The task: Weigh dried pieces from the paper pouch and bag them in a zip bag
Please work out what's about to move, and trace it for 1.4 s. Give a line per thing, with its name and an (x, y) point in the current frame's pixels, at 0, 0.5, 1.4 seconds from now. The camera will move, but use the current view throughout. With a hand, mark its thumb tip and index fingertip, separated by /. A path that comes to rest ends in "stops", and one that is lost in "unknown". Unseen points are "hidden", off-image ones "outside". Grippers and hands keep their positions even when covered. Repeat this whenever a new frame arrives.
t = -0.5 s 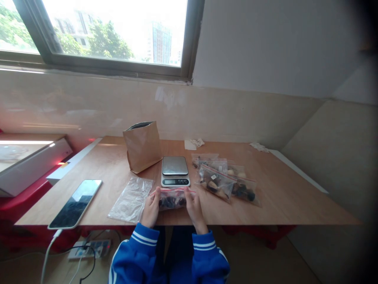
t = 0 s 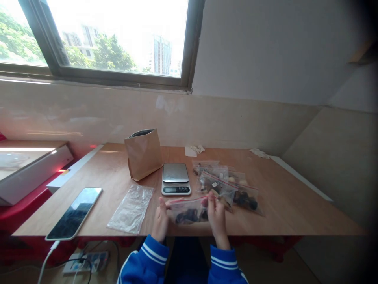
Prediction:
clear zip bag filled with dark dried pieces: (189, 211) (221, 200) (207, 190)
left hand: (160, 196)/(179, 200) (134, 191)/(142, 189) unknown
right hand: (214, 194)/(205, 204) (229, 186)/(237, 181) (208, 179)/(212, 173)

